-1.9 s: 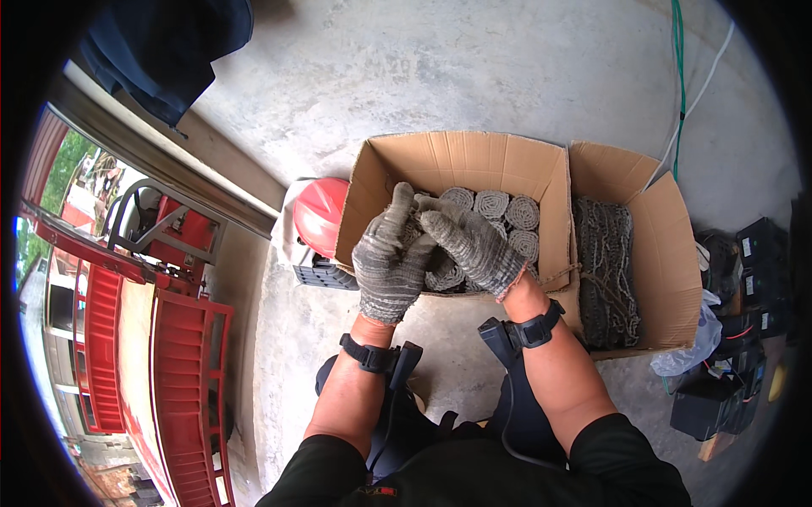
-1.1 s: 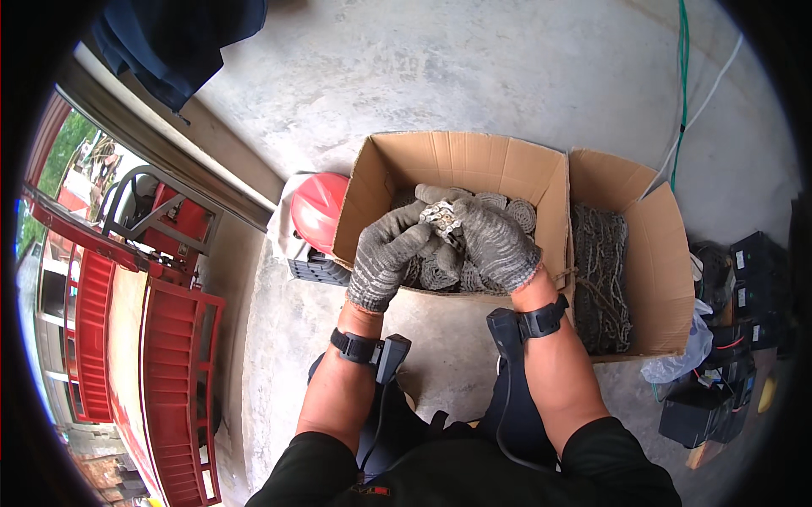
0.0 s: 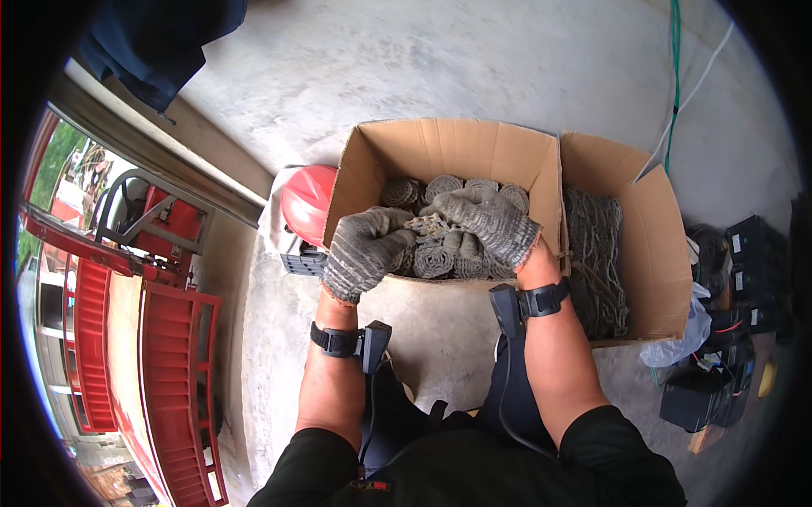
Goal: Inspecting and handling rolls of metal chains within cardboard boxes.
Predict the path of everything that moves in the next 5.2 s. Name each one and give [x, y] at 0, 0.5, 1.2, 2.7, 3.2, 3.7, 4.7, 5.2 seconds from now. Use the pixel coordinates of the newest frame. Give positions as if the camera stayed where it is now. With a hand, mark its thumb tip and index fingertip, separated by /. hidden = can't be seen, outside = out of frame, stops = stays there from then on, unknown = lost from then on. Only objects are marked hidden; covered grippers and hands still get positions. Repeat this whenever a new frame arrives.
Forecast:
rusty silver roller chain coil: [428, 226] [421, 219] [409, 208] [454, 202] [355, 198] [402, 215] [415, 237] [424, 196]
left hand: [404, 235]/[405, 222] [414, 237]/[415, 217] [410, 214]/[415, 210] [448, 219]/[452, 213] [349, 206]/[354, 200] [397, 231]/[398, 227] [409, 251]/[405, 239] [421, 221]/[418, 220]
right hand: [440, 203]/[434, 213] [438, 209]/[431, 214] [432, 208]/[414, 203] [480, 174]/[445, 185] [414, 234]/[409, 225] [449, 199]/[440, 192] [426, 253]/[434, 240] [425, 212]/[430, 214]

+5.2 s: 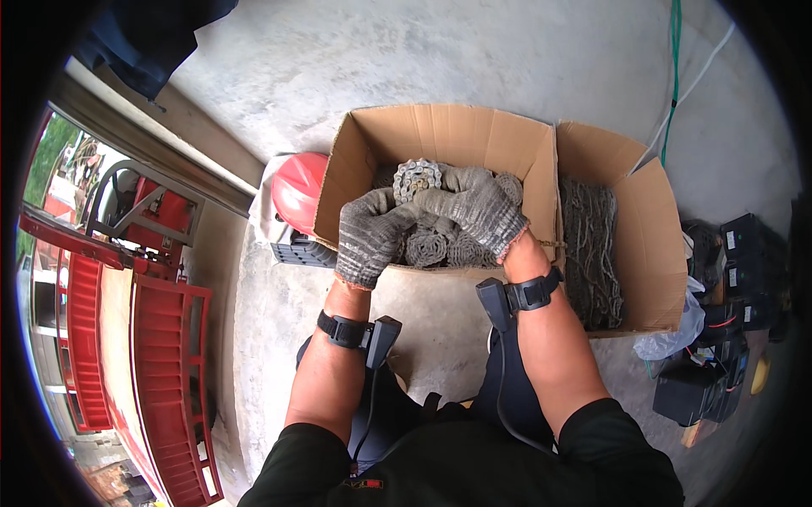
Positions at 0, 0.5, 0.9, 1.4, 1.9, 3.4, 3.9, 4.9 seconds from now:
rusty silver roller chain coil: [417, 181] [409, 192] [420, 216] [434, 184] [428, 182] [422, 227] [430, 184] [412, 197]
left hand: [414, 207]/[411, 206] [406, 210]/[399, 217] [410, 235]/[398, 234] [416, 210]/[415, 200] [418, 197]/[419, 200] [405, 246]/[396, 242] [404, 203]/[404, 197] [412, 217]/[408, 219]
right hand: [419, 198]/[423, 201] [449, 215]/[448, 209] [442, 227]/[443, 206] [445, 193]/[446, 198] [442, 201]/[447, 207] [441, 236]/[438, 214] [442, 195]/[446, 201] [444, 220]/[444, 216]

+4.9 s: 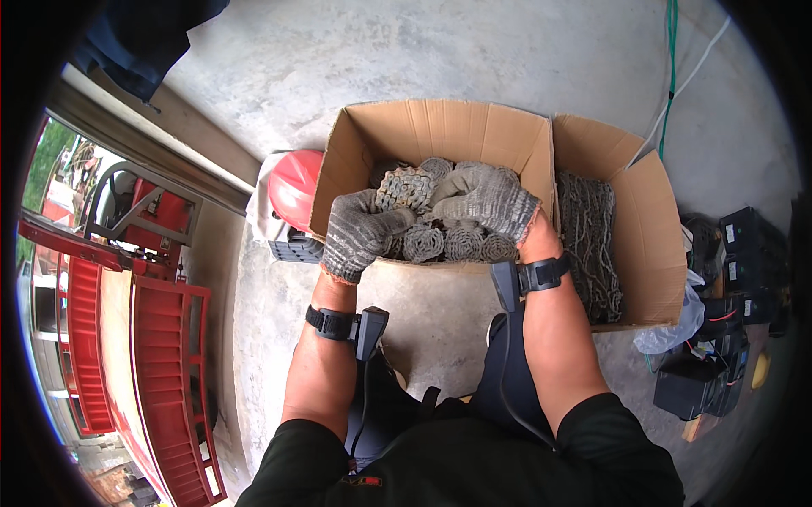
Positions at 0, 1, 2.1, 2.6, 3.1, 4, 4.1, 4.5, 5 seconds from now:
rusty silver roller chain coil: [406, 191] [420, 172] [415, 202] [415, 179] [409, 173] [421, 205] [420, 202] [412, 171] [390, 174]
left hand: [406, 212]/[402, 214] [412, 203]/[412, 203] [413, 216]/[404, 227] [418, 207]/[417, 208] [405, 198]/[404, 203] [405, 233]/[393, 231] [408, 231]/[394, 229] [414, 193]/[416, 189] [388, 189]/[391, 182]
right hand: [438, 215]/[438, 211] [441, 180]/[441, 188] [442, 215]/[443, 204] [432, 192]/[438, 199] [433, 209]/[440, 201] [437, 224]/[446, 200] [436, 223]/[447, 202] [425, 188]/[427, 191] [439, 211]/[439, 204]

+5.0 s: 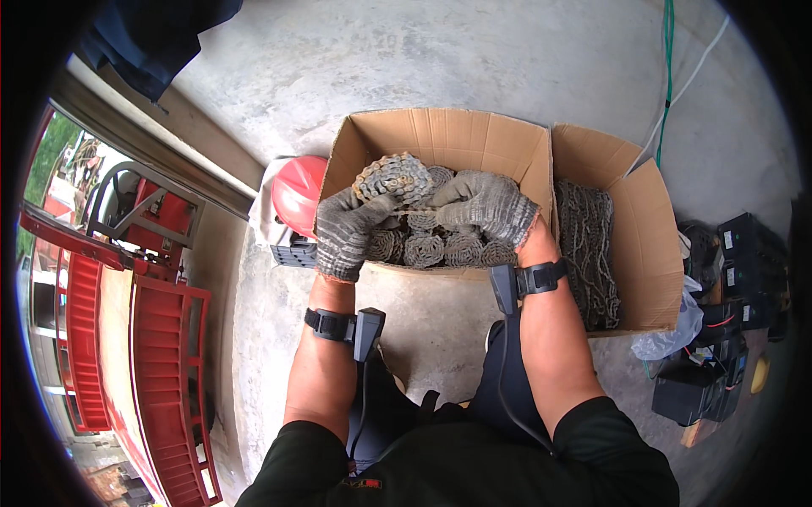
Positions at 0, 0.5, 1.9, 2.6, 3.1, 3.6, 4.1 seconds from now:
rusty silver roller chain coil: [393, 180] [404, 201] [413, 213] [400, 179] [403, 200] [423, 219] [417, 189]
left hand: [390, 195]/[394, 188] [394, 210]/[392, 209] [399, 236]/[391, 232] [395, 191]/[398, 191] [392, 209]/[389, 209] [407, 242]/[402, 232] [403, 210]/[402, 202]
right hand: [440, 217]/[440, 210] [448, 212]/[445, 203] [429, 231]/[433, 205] [429, 201]/[434, 184] [446, 215]/[444, 208] [436, 234]/[440, 208] [429, 194]/[424, 182]

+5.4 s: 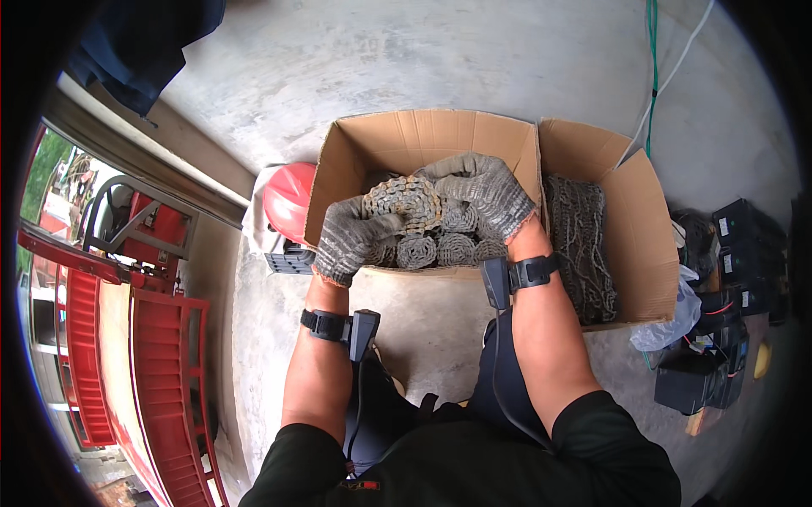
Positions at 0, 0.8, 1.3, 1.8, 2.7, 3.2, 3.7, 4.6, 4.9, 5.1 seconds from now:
rusty silver roller chain coil: [403, 204] [405, 207] [404, 212] [398, 210] [408, 210] [408, 225] [404, 226] [444, 182] [429, 202] [418, 216]
left hand: [398, 216]/[399, 208] [398, 218]/[399, 216] [402, 221]/[401, 221] [400, 217]/[397, 217] [407, 222]/[405, 220] [405, 234]/[402, 229] [402, 234]/[400, 230] [471, 350]/[465, 328] [461, 339]/[457, 307] [466, 344]/[465, 305]
right hand: [440, 185]/[433, 174] [436, 175]/[429, 165] [436, 178]/[423, 172] [424, 190]/[417, 179] [429, 184]/[421, 178] [426, 204]/[420, 196] [422, 212]/[422, 200] [448, 175]/[452, 170] [433, 195]/[436, 189] [424, 205]/[426, 199]

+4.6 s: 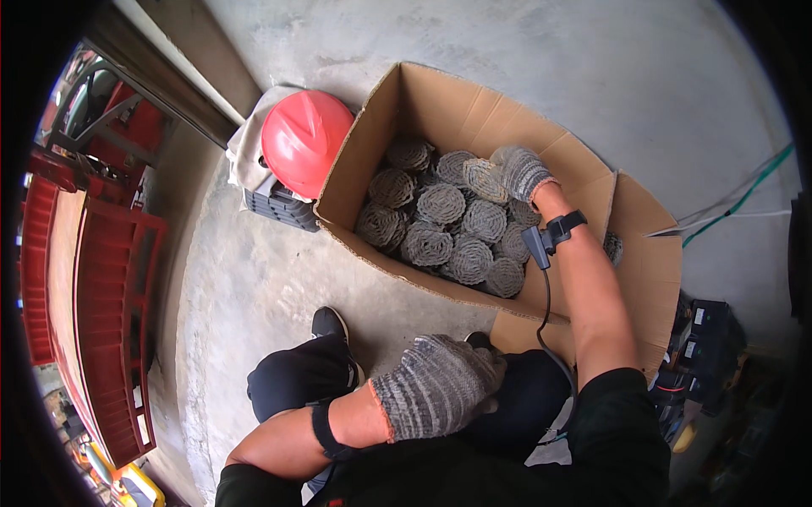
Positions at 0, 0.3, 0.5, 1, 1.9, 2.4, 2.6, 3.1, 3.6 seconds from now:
rusty silver roller chain coil: [487, 179] [460, 192] [443, 204] [481, 177] [526, 195] [530, 243] [527, 242] [518, 247] [516, 244]
left hand: [489, 399]/[488, 374] [491, 395]/[492, 355] [495, 401]/[499, 354] [494, 404]/[496, 361] [487, 398]/[490, 365] stops
right hand: [491, 172]/[495, 167] [465, 185]/[468, 179] [453, 193]/[454, 186] [486, 171]/[491, 164] [523, 182]/[531, 177] [530, 225]/[529, 220] [524, 227]/[522, 223] [516, 224]/[515, 218] [516, 211]/[518, 213]

